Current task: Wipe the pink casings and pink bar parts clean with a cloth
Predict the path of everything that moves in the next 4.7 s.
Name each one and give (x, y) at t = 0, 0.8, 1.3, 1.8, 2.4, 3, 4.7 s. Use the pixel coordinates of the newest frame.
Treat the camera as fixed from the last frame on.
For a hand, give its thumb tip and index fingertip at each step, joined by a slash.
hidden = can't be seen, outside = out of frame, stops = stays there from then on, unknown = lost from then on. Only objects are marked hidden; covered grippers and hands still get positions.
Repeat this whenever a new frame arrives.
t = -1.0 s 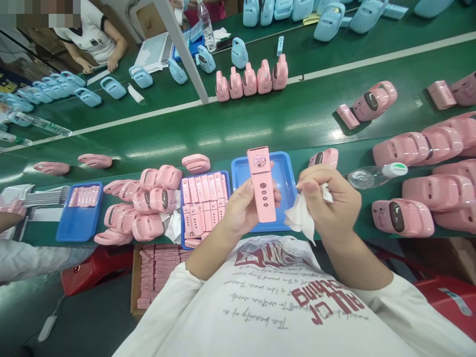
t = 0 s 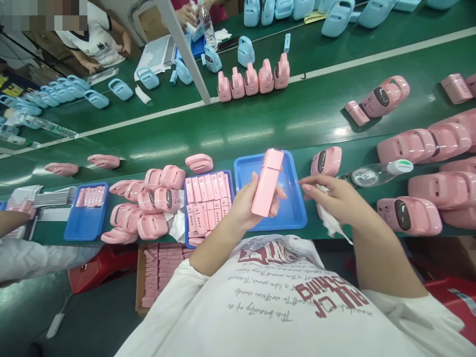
pink bar part: (267, 182) (235, 141) (243, 130) (255, 130) stops
white cloth: (331, 220) (342, 201) (261, 140) (271, 147) (266, 174) (281, 183) (396, 161)
pink casing with handle: hidden (311, 178) (253, 121) (269, 124) stops
pink casing with handle: (199, 163) (199, 163) (199, 163) (199, 166) (240, 187) (265, 197) (249, 217)
clear plastic bottle: (376, 175) (376, 175) (376, 175) (376, 175) (376, 175) (376, 175) (421, 185)
left hand: (255, 166)/(284, 173) (244, 153)/(241, 147) (250, 142)/(244, 137) (199, 164)/(197, 163) (228, 170)/(232, 162) (275, 228)/(242, 172) (242, 205)/(268, 195)
right hand: (303, 187)/(302, 188) (319, 180)/(324, 183) (257, 128)/(261, 128) (270, 137)/(273, 134) (267, 169)/(257, 169) (281, 182)/(264, 180) (383, 160)/(379, 159)

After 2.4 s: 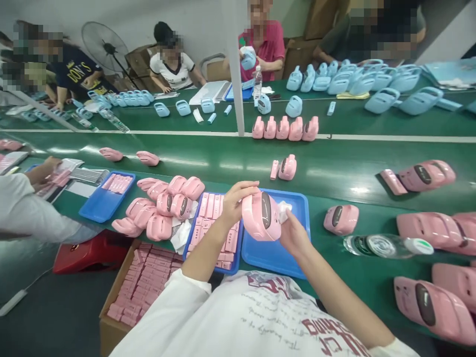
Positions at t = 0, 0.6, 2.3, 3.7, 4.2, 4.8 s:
white cloth: (283, 210) (298, 223) (419, 239) (446, 255) (436, 250) (285, 220)
pink casing with handle: (261, 215) (282, 232) (263, 246) (260, 215) (266, 220) (267, 216)
clear plastic bottle: (385, 245) (385, 245) (443, 272) (375, 257) stops
left hand: (254, 197)/(260, 192) (283, 267)/(264, 202) (256, 233)/(281, 231) (260, 208)/(277, 209) (264, 209)/(286, 215) unknown
right hand: (286, 207)/(276, 203) (298, 222)/(281, 215) (404, 234)/(401, 231) (439, 240)/(447, 248) (461, 255)/(434, 260) (286, 251)/(280, 228)

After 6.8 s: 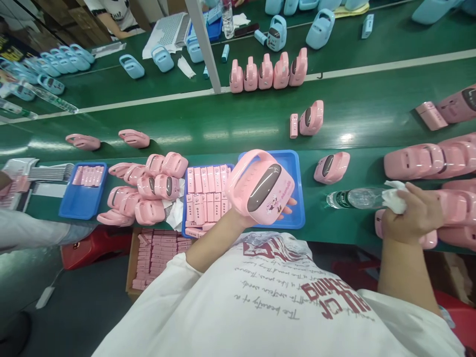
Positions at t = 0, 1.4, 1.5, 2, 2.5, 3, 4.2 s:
white cloth: (394, 197) hidden hidden hidden hidden (447, 184) (366, 177)
clear plastic bottle: (359, 198) hidden hidden hidden (377, 198) (377, 198) hidden
left hand: (265, 179)/(289, 190) (262, 178)/(283, 183) (265, 181)/(284, 185) (258, 175)/(275, 178) (251, 174)/(272, 174) (256, 177)/(270, 170) (246, 181)/(268, 176)

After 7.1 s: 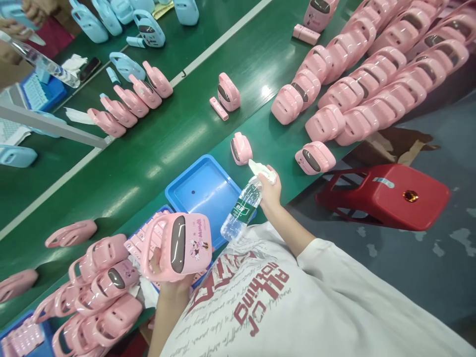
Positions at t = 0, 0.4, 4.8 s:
white cloth: (261, 170) (254, 177) (197, 228)
clear plastic bottle: (242, 208) (239, 220) (266, 177)
right hand: (259, 174)/(267, 167) (253, 180)/(259, 172) (199, 233)/(180, 222)

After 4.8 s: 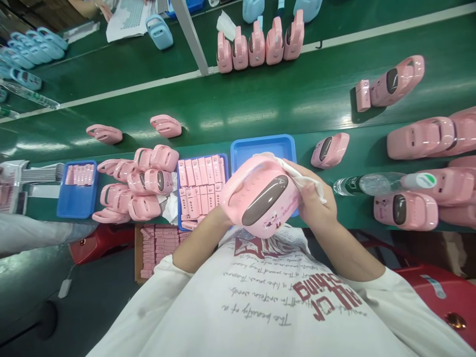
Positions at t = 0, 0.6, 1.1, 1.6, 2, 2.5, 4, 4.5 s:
white cloth: (303, 178) (304, 182) (303, 177) (283, 149) (295, 167) (296, 180) (402, 139) (288, 144)
pink casing with handle: (260, 195) (268, 188) (271, 174) (288, 181) (270, 163) (268, 163) (367, 147) (367, 147)
pink bar part: hidden hidden hidden hidden hidden hidden (229, 161) (267, 171)
right hand: (308, 183)/(281, 165) (290, 189)/(282, 168) (299, 180)/(295, 163) (317, 172)/(299, 162) (268, 203)/(276, 175) (295, 190)/(290, 176) (381, 125)/(415, 114) (295, 148)/(287, 138)

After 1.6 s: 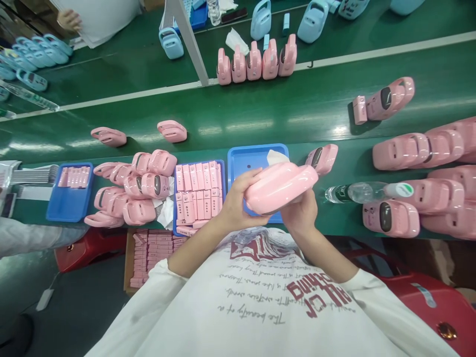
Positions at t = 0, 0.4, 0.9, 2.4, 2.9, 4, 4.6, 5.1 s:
white cloth: (277, 158) (288, 174) (289, 187) (384, 152) (281, 153) (290, 169) (241, 197) (276, 186)
pink casing with handle: (280, 187) (263, 170) (263, 170) (350, 158) stops
pink bar part: hidden hidden hidden (226, 167) (262, 178) (246, 180) (243, 169) (246, 176)
left hand: (273, 217)/(260, 180) (250, 171)/(262, 169) (242, 170)/(261, 170) (224, 175)/(221, 169) (251, 191)/(253, 173) (238, 162)/(255, 176) (235, 155)/(250, 173) (236, 164)/(250, 167)
right hand: (307, 180)/(291, 170) (263, 208)/(270, 182) (288, 197)/(284, 183) (366, 138)/(395, 130) (287, 157)/(280, 148) (307, 174)/(299, 165) (251, 219)/(237, 202) (267, 174)/(265, 172)

